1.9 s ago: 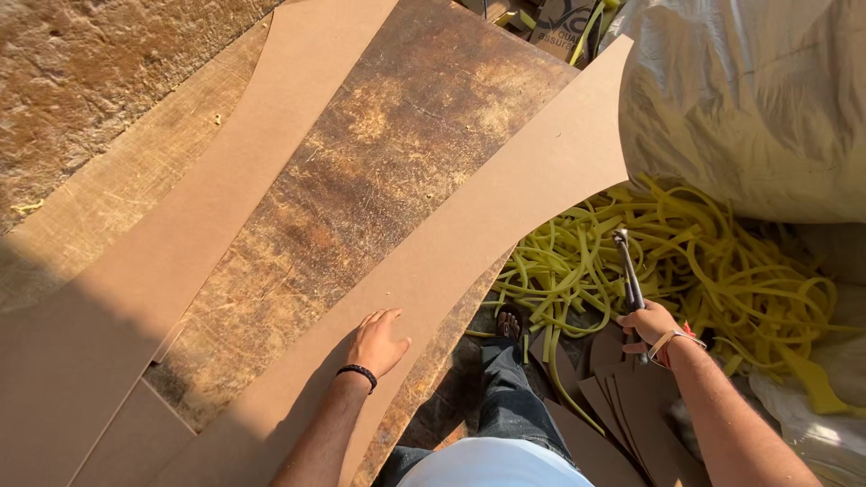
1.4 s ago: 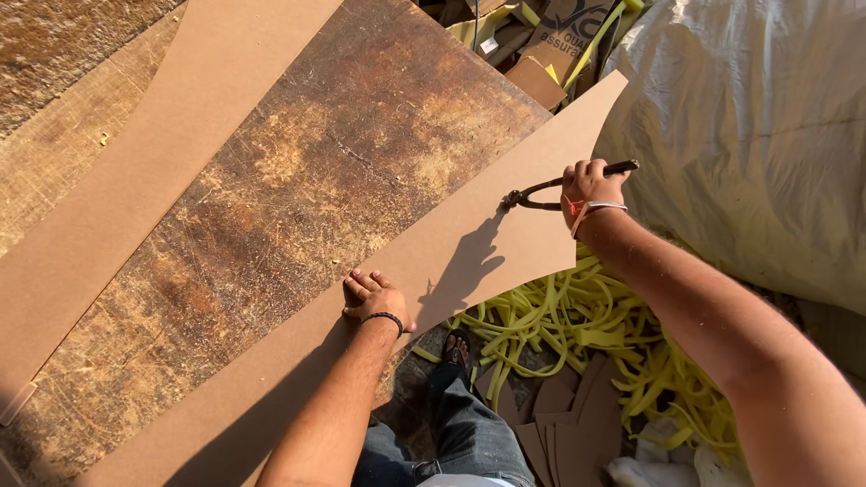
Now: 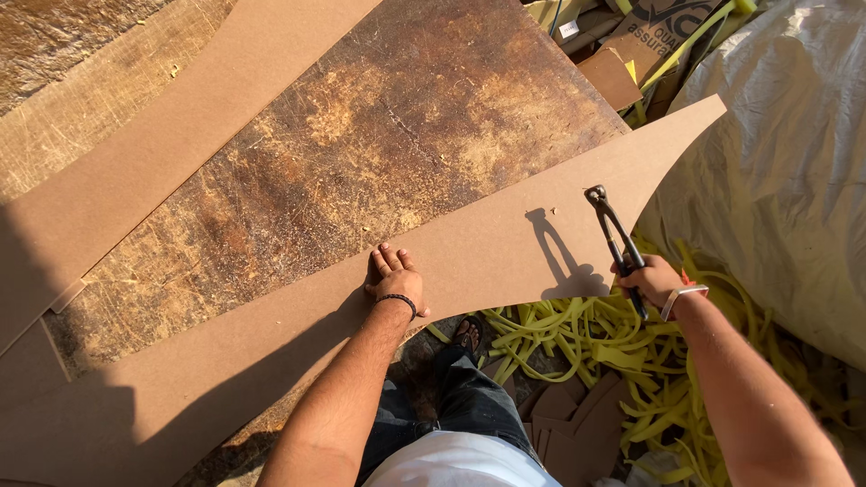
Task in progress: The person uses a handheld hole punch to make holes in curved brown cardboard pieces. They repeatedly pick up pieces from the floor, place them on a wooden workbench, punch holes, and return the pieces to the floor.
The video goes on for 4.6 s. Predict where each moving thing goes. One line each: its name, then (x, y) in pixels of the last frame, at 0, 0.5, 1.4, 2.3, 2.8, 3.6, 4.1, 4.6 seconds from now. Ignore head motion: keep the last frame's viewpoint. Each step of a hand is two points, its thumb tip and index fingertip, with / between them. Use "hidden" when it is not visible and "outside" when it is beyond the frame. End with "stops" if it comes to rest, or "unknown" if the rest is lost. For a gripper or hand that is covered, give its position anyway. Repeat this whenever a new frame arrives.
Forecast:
black-handled metal pincers: (618, 246) (418, 241) (189, 190) (189, 190) (189, 190) hidden hidden hidden
long flared brown board: (338, 318) (338, 318) (333, 333) (113, 287) outside outside outside outside
left hand: (430, 314)/(399, 248) (356, 311)/(343, 272) (291, 349)/(270, 317) outside outside outside unknown
right hand: (619, 278)/(610, 270) (439, 264)/(434, 259) (424, 309)/(433, 312) (85, 474)/(67, 468) outside outside outside outside

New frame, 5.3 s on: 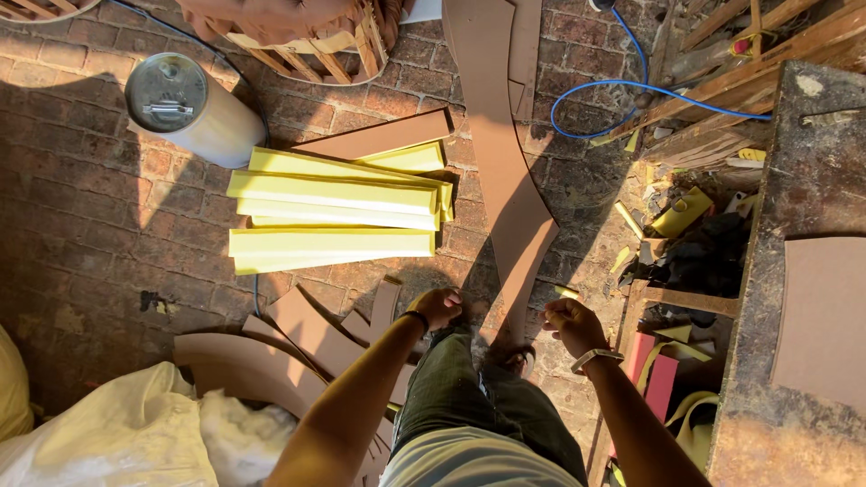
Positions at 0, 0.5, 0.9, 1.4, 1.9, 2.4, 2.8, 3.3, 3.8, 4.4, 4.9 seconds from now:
narrow curved cardboard strip with pencil marks: hidden (262, 376) (262, 376) (262, 376) (262, 376) (261, 379) (264, 367) (256, 447) outside outside outside
plain narrow curved cardboard strip: hidden hidden hidden hidden (252, 385) (257, 388) (259, 381) (256, 463) outside outside outside
wide curved cardboard piece: hidden hidden hidden hidden (247, 396) (249, 409) (244, 427) outside outside outside outside
wide curved cardboard piece: hidden hidden hidden hidden hidden (237, 453) (218, 486) outside outside outside outside
left hand: (463, 309)/(461, 300) (342, 347)/(340, 342) (375, 421)/(375, 422) (418, 442)/(420, 442) (333, 432)/(337, 456) (328, 444)/(350, 451) (357, 444)/(369, 437) outside/(479, 473) (697, 479)/(671, 439) (851, 394)/outside (692, 445)/outside
right hand: (548, 312)/(544, 309) (451, 269)/(449, 268) (373, 301)/(374, 299) (355, 344)/(358, 345) (306, 389)/(312, 384) (274, 402)/(293, 381) (291, 373)/(307, 360) (318, 428)/(337, 415) outside (701, 480)/(684, 467) outside

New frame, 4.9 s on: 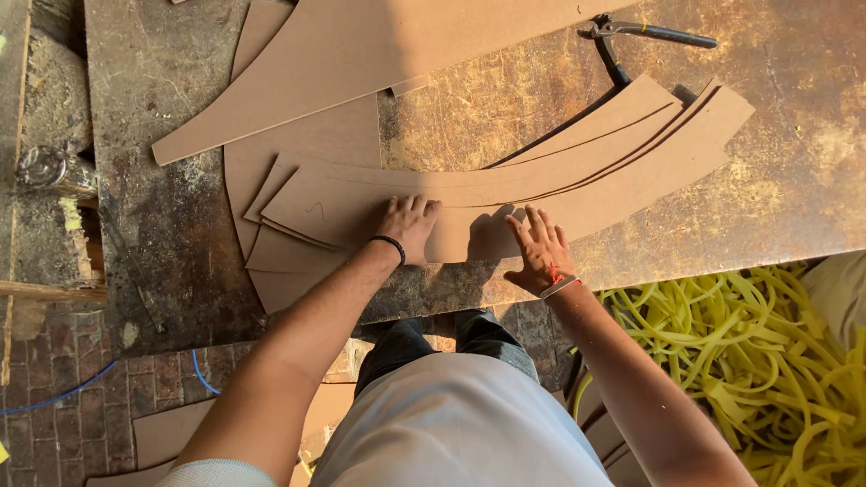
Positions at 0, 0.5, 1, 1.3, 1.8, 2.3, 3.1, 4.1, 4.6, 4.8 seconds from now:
narrow curved cardboard strip with pencil marks: (528, 210) (474, 170) (435, 153) (420, 118) (398, 101) outside outside outside (335, 63) (342, 71)
plain narrow curved cardboard strip: (521, 199) (473, 165) (432, 142) (421, 107) (405, 95) outside outside outside (441, 28) (441, 28)
left hand: (422, 267)/(436, 202) (366, 211)/(374, 163) (337, 166)/(320, 146) (297, 96)/(278, 70) (507, 224)/(462, 183) outside/(418, 20) (226, 112)/(210, 92) (184, 164)/(161, 174) (455, 252)/(466, 243) (456, 262)/(465, 256)
right hand: (508, 274)/(509, 217) (498, 195)/(488, 158) (450, 151)/(450, 131) (501, 141)/(521, 136) (405, 93)/(415, 88) (505, 251)/(478, 141) (358, 49)/(360, 0) (667, 27)/(671, 28) (554, 212)/(551, 193) (523, 194)/(543, 168)

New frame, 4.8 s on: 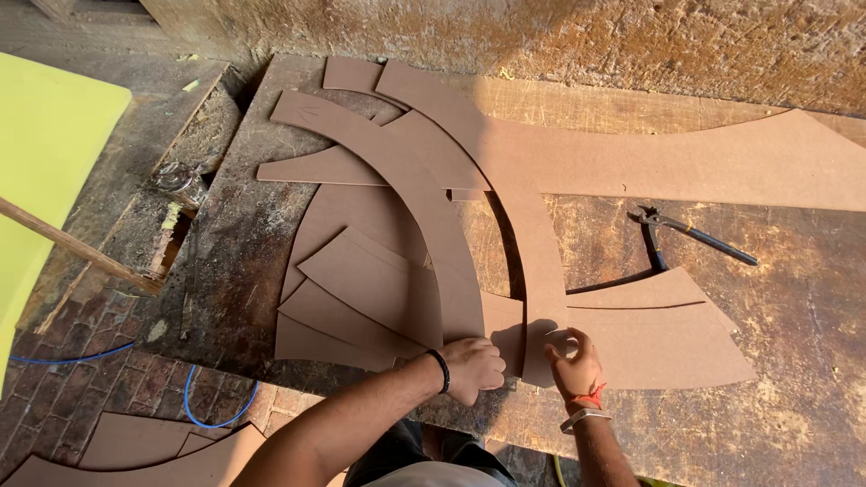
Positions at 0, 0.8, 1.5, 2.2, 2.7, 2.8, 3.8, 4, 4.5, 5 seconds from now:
black-handled metal pincers: (677, 237) (677, 237) (652, 219) (548, 337) (469, 348) (473, 343) (500, 340) (501, 340) (482, 351) (472, 350)
narrow curved cardboard strip with pencil marks: (426, 196) (400, 176) stops
plain narrow curved cardboard strip: (514, 189) (514, 236) (469, 237) (450, 285) (447, 299) (446, 299) (466, 307) (467, 309) (463, 306) (465, 317)
left hand: (465, 388)/(475, 387) (523, 311)/(512, 310) (431, 346)/(408, 346) (341, 339)/(320, 327) (338, 312)/(330, 291) (335, 307)/(327, 288) (347, 290)/(334, 279) (351, 290)/(340, 278) (444, 291)/(413, 290) (438, 299)/(407, 304)
right hand: (548, 347)/(574, 329) (509, 358)/(528, 351) (638, 243)/(648, 235) (548, 305)/(521, 294) (490, 343)/(475, 348) (494, 339)/(479, 346) (518, 339)/(511, 354) (520, 340)/(512, 355) (496, 340)/(499, 355) (493, 335)/(490, 349)

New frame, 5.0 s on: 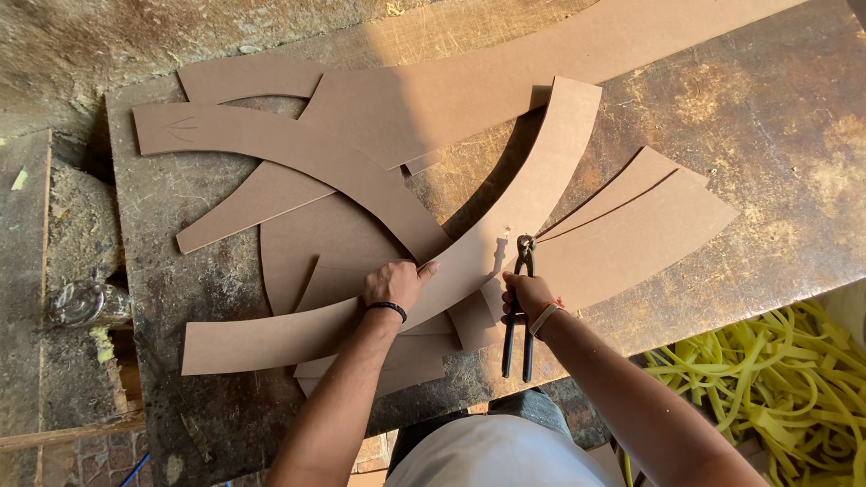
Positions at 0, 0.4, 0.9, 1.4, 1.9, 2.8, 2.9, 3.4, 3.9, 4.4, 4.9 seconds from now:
black-handled metal pincers: (521, 303) (523, 293) (426, 329) (379, 381) (477, 369) (580, 308) (580, 298) (626, 316) (632, 319) (558, 337) (514, 387)
narrow curved cardboard strip with pencil marks: (352, 176) (352, 176) (352, 176) (352, 176) (352, 176) (359, 128) (370, 112) (339, 116) stops
plain narrow curved cardboard strip: (460, 268) (433, 257) (329, 397) outside outside outside outside outside outside outside hidden
wide curved cardboard piece: (541, 277) (541, 277) (541, 277) (541, 277) (541, 277) (541, 277) (541, 277) (520, 275) (512, 293) (507, 280) (505, 299)
wide curved cardboard piece: (545, 215) (545, 215) (545, 215) (545, 215) (545, 215) (545, 215) (545, 215) (555, 221) (535, 232) (510, 292) (510, 292)
left hand: (438, 265)/(409, 285) (397, 322)/(386, 358) outside outside outside (512, 259)/(510, 247) (529, 252)/(520, 229) (504, 321)/(498, 244) (472, 271)/(468, 251) (327, 324)/(281, 324) (305, 315)/(292, 340)
right hand: (504, 273)/(507, 287) (496, 276)/(505, 287) (396, 335)/(409, 334) (348, 388)/(361, 387) (447, 355)/(458, 363) (560, 286)/(564, 298) (563, 278)/(563, 289) (624, 291)/(607, 291) (617, 307)/(618, 296) (556, 365)/(547, 348) (508, 431)/(528, 412)

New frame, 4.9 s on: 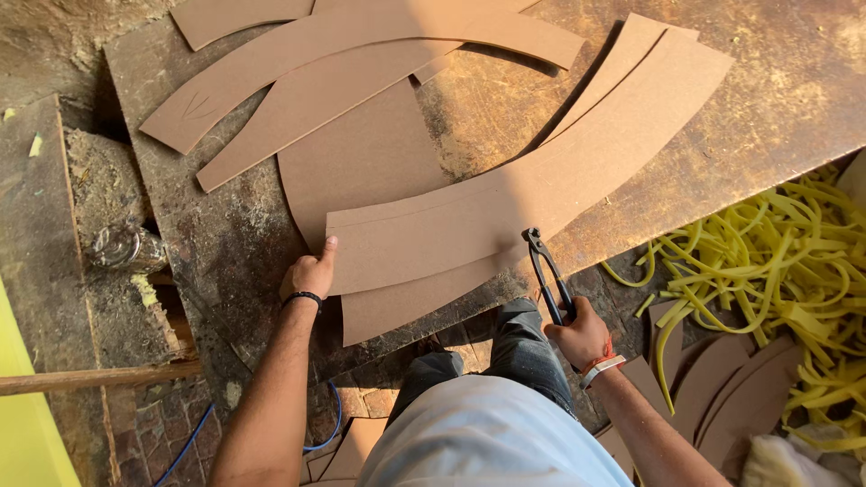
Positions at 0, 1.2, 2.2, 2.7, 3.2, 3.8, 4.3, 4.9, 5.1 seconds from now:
black-handled metal pincers: (552, 284) (577, 258) (560, 175) (566, 148) (669, 124) (551, 149) (668, 156) (654, 215) (659, 209)
wide curved cardboard piece: (534, 196) (506, 74) (512, 70) (520, 58) (588, 72) (599, 99) (604, 117) (569, 178) (558, 158)
left hand: (333, 239)/(323, 270) (299, 205)/(320, 195) (444, 162)/(423, 133) (496, 100)/(472, 75) (530, 112)/(515, 100) (528, 117)/(507, 141) (543, 175)/(527, 161) (511, 226)/(525, 199) (494, 215)/(506, 191)
right hand: (551, 326)/(569, 307) (563, 292)/(568, 273) (556, 189)/(551, 178) (566, 155)/(555, 154) (680, 131)/(637, 138) (542, 169)/(539, 170) (654, 178)/(643, 175) (673, 242)/(661, 229) (664, 239)/(647, 226)

